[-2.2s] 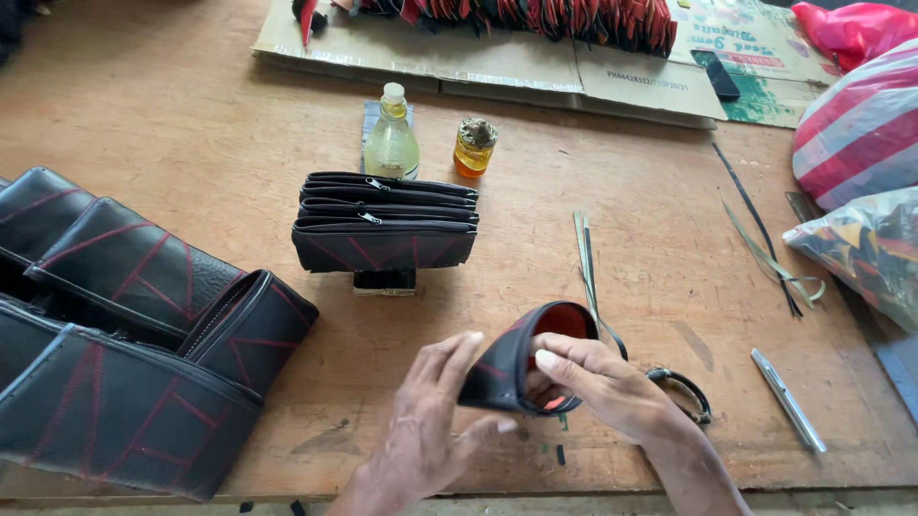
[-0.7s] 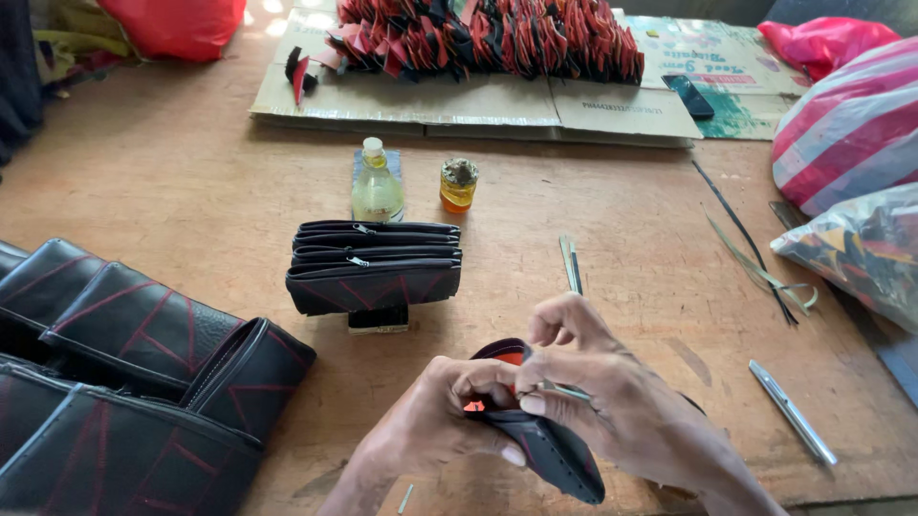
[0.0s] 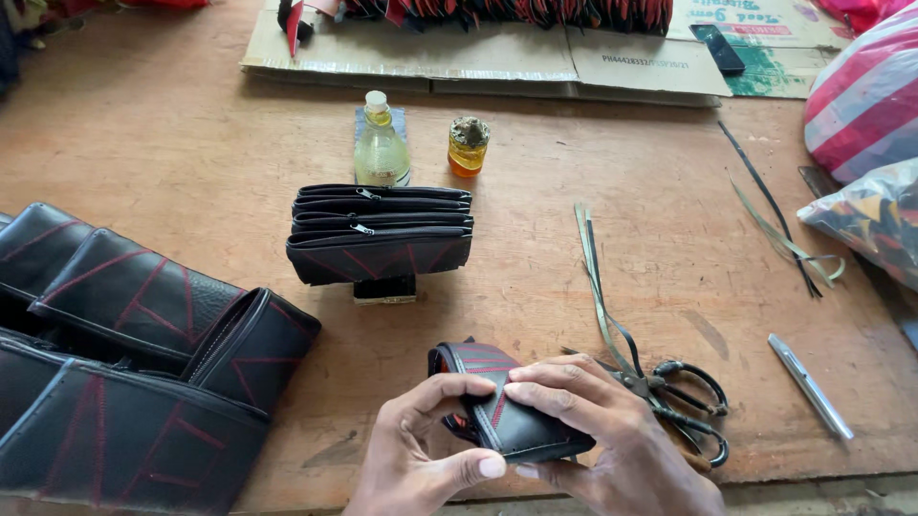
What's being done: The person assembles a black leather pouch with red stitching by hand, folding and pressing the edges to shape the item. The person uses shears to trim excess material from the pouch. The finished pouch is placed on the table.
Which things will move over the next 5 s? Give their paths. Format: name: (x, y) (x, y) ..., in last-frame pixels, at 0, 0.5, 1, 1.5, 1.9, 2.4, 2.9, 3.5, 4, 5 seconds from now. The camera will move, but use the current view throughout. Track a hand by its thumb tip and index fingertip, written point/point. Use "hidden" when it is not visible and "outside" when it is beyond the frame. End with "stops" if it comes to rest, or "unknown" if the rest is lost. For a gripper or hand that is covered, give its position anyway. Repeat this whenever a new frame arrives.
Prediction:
black leather pouch with red stitching: (505, 404) (483, 392) (471, 377) (454, 359) (471, 382) (473, 378) (466, 362) (462, 336) (466, 324) (454, 329)
left hand: (497, 465)/(490, 395) (502, 447)/(487, 381) (486, 416)/(472, 372) (470, 379)/(466, 367) (516, 400)/(517, 339) (467, 453)/(470, 375) (479, 404)/(465, 330) (472, 330)/(468, 332) (472, 328)/(468, 298) (459, 340)/(459, 321)
right hand: (529, 470)/(516, 385) (526, 458)/(495, 361) (507, 422)/(486, 360) (479, 372)/(483, 353) (483, 449)/(508, 387) (508, 450)/(522, 391) (499, 413)/(481, 344) (477, 340)/(479, 306) (477, 340)/(473, 298) (463, 357)/(465, 329)

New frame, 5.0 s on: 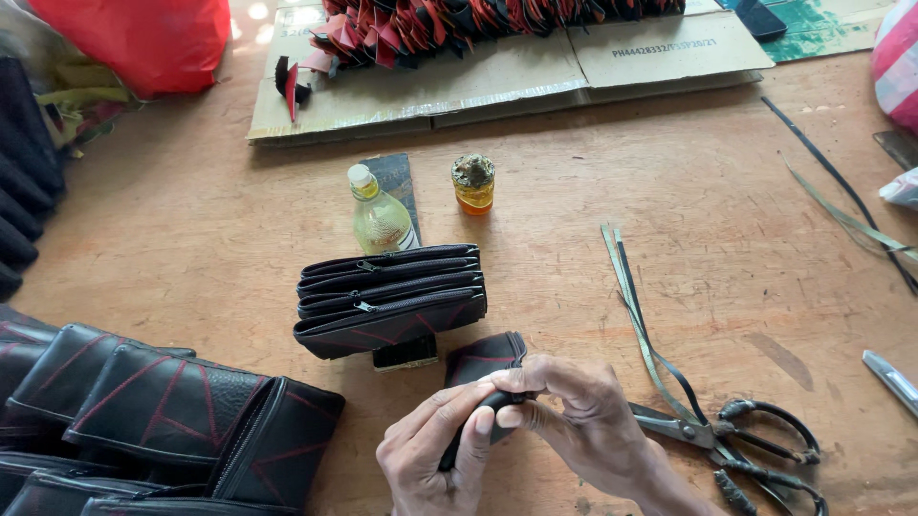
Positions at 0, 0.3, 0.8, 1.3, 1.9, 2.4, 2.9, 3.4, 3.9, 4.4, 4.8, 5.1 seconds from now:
black leather pouch with red stitching: (482, 390) (476, 386) (495, 435) (493, 433) (541, 414) (565, 459) (567, 455) (541, 433) (517, 443) (527, 440) (516, 434) (514, 438)
left hand: (487, 406)/(485, 383) (495, 435)/(476, 374) (522, 495)/(468, 411) (521, 460)/(483, 393) (437, 423)/(408, 375) (545, 486)/(533, 406) (580, 479)/(557, 450) (533, 453)/(517, 362) (521, 497)/(495, 398) (536, 461)/(526, 411) (524, 441)/(514, 409) (531, 438)/(521, 399)
right hand: (495, 419)/(495, 386) (497, 404)/(487, 365) (532, 420)/(521, 375) (531, 397)/(528, 386) (608, 483)/(575, 376) (606, 510)/(566, 401) (605, 494)/(588, 441) (560, 484)/(566, 439) (559, 512)/(547, 395) (549, 463)/(535, 410) (533, 453)/(530, 396) (536, 455)/(531, 393)

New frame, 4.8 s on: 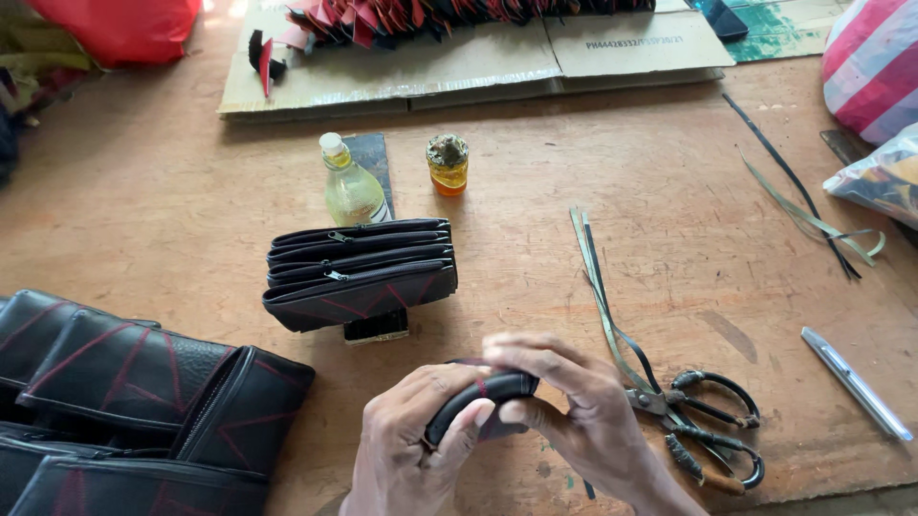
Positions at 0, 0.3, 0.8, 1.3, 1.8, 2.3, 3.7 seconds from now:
black leather pouch with red stitching: (482, 401) (479, 404) (486, 413) (471, 426) (471, 437) (489, 438) (497, 449)
left hand: (489, 407)/(481, 379) (495, 403)/(486, 367) (470, 462)/(460, 371) (410, 431)/(410, 386) (430, 429)/(430, 415) (461, 437)/(452, 411) (456, 445)/(457, 429)
right hand: (497, 419)/(496, 365) (500, 420)/(497, 362) (564, 376)/(534, 358) (501, 439)/(491, 374) (468, 425)/(469, 392) (522, 432)/(513, 390) (485, 445)/(483, 408)

